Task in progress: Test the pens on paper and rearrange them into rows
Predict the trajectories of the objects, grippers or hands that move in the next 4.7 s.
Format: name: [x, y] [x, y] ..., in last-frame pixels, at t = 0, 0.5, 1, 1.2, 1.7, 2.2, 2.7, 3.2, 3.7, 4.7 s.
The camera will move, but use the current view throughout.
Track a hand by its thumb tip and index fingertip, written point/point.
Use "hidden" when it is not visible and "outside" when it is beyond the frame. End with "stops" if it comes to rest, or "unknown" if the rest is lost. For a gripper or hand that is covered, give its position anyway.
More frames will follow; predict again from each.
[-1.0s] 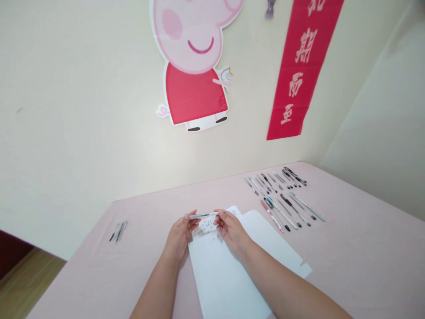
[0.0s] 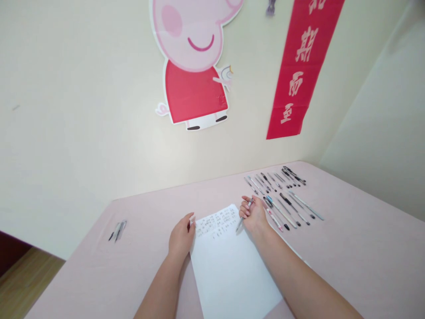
gray pen: [244, 216] [244, 217] [241, 217] [238, 205] [244, 202] [243, 204] [243, 215] [241, 217] stops
left hand: [194, 223]/[195, 214] [192, 221]/[192, 214] [193, 222]/[193, 215] [192, 222]/[193, 214] [193, 221]/[192, 212] [196, 224]/[201, 217] [209, 239]/[223, 234] stops
right hand: [251, 195]/[245, 198] [251, 198]/[247, 199] [245, 197]/[241, 198] [249, 197]/[239, 199] [237, 199]/[240, 200] [230, 211]/[232, 212] [233, 224]/[232, 224] [232, 226]/[231, 228] stops

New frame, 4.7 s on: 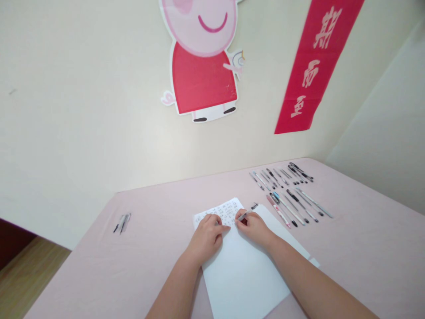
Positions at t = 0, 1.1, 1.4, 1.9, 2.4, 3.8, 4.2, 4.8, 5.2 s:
gray pen: [246, 213] [247, 212] [247, 212] [246, 212] [246, 212] [245, 226] stops
left hand: [218, 235]/[232, 229] [218, 235]/[232, 229] [218, 235]/[232, 230] [218, 235]/[232, 230] [218, 235]/[232, 230] [257, 254]/[257, 237] [253, 251]/[253, 239] [250, 252]/[253, 244] [250, 251]/[252, 244]
right hand: [238, 222]/[237, 223] [239, 221]/[237, 224] [238, 221]/[236, 223] [238, 221]/[236, 223] [238, 222]/[237, 224] [239, 221]/[230, 212] stops

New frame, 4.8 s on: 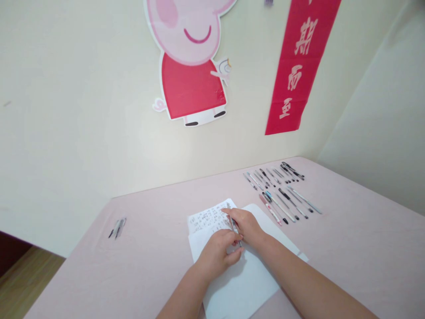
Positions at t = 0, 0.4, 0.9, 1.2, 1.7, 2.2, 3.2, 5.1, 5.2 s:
gray pen: [234, 226] [234, 224] [234, 225] [229, 219] [215, 210] [222, 204] [243, 182] stops
clear pen barrel with gray grip: [122, 227] [122, 227] [122, 227] [122, 227] [122, 227] [122, 227] [122, 227] hidden [129, 221]
long black pen refill: [118, 229] [118, 229] [118, 229] [118, 229] [118, 229] [118, 229] [118, 229] hidden [128, 223]
left hand: [240, 250]/[243, 242] [240, 249]/[242, 242] [241, 253]/[242, 240] [236, 244]/[237, 233] [223, 231]/[226, 221] [224, 235]/[225, 214] [225, 239]/[230, 230] unknown
right hand: [231, 225]/[221, 213] [231, 223]/[221, 213] [231, 222]/[221, 212] [232, 214]/[227, 204] [222, 225]/[222, 226] [231, 219]/[230, 219] [256, 190]/[254, 189] [234, 218]/[230, 216] [234, 218]/[230, 216]

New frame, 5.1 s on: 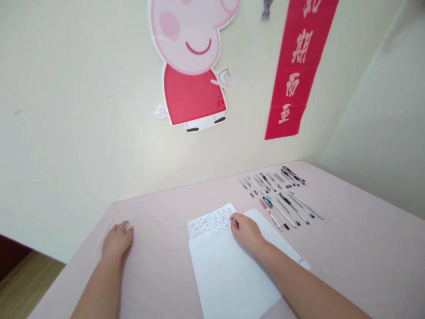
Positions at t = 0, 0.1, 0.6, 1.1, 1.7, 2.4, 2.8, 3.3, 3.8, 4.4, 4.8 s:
clear pen barrel with gray grip: hidden [130, 226] [179, 220] [183, 225] [184, 229] [184, 229] [184, 229] [184, 227] [168, 221] [167, 225] [174, 224]
long black pen refill: hidden [129, 228] [152, 227] [179, 226] [180, 226] [181, 224] [180, 224] [183, 225] [178, 230] stops
right hand: [234, 223]/[231, 221] [234, 224]/[231, 221] [234, 224]/[231, 221] [234, 224]/[230, 221] [234, 223]/[230, 221] [234, 223]/[231, 220] [234, 223]/[231, 221] [235, 223]/[231, 221] [235, 223]/[232, 221] [222, 225]/[218, 227] [215, 232]/[211, 234]

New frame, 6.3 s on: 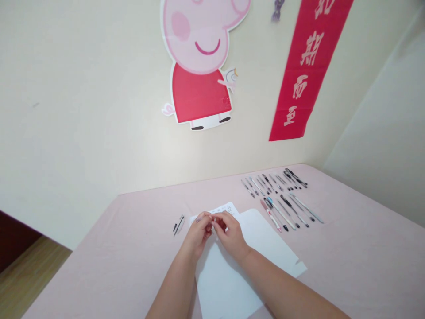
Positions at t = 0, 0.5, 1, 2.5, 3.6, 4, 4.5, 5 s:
clear pen barrel with gray grip: [210, 220] [206, 214] [196, 213] [207, 217] hidden hidden [199, 215] [199, 214]
pen refill with short black section: [175, 227] [175, 227] [175, 227] [175, 227] [175, 227] [173, 228] [195, 201] [209, 209]
left hand: [213, 217]/[211, 220] [211, 213]/[212, 214] [200, 208]/[201, 208] [206, 216]/[206, 215] [203, 218]/[204, 216] [206, 219]/[206, 217] [201, 214]/[200, 212] [197, 214]/[197, 211]
right hand: [214, 223]/[211, 219] [219, 217]/[216, 217] [219, 218]/[215, 218] [214, 221]/[211, 220] [177, 223]/[175, 224] [176, 223]/[176, 224] [198, 202]/[195, 203] [212, 210]/[210, 212]

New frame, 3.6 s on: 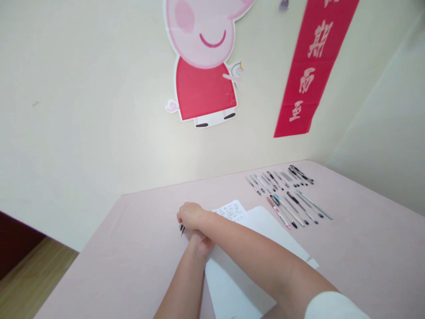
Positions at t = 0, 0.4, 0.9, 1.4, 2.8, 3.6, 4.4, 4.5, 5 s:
clear pen barrel with gray grip: hidden hidden [207, 214] [206, 212] [207, 211] [221, 209] [218, 216] stops
pen refill with short black section: [181, 227] [180, 227] [203, 199] [217, 207] [204, 212] [219, 213] [217, 218] stops
long black pen refill: [183, 229] [183, 229] [183, 229] [183, 229] [183, 229] hidden [188, 220] [188, 220] [193, 212]
left hand: [211, 217]/[212, 215] [214, 217]/[214, 215] [209, 213]/[207, 210] [205, 212]/[205, 210] [208, 212]/[208, 209] [197, 206]/[195, 203] [182, 227]/[186, 225] [182, 227]/[186, 225] [193, 217]/[193, 215]
right hand: [184, 222]/[182, 223] [183, 222]/[183, 223] [207, 201]/[203, 201] [220, 208]/[218, 210] [215, 212]/[214, 212] [223, 199]/[223, 204] [216, 210]/[217, 211] stops

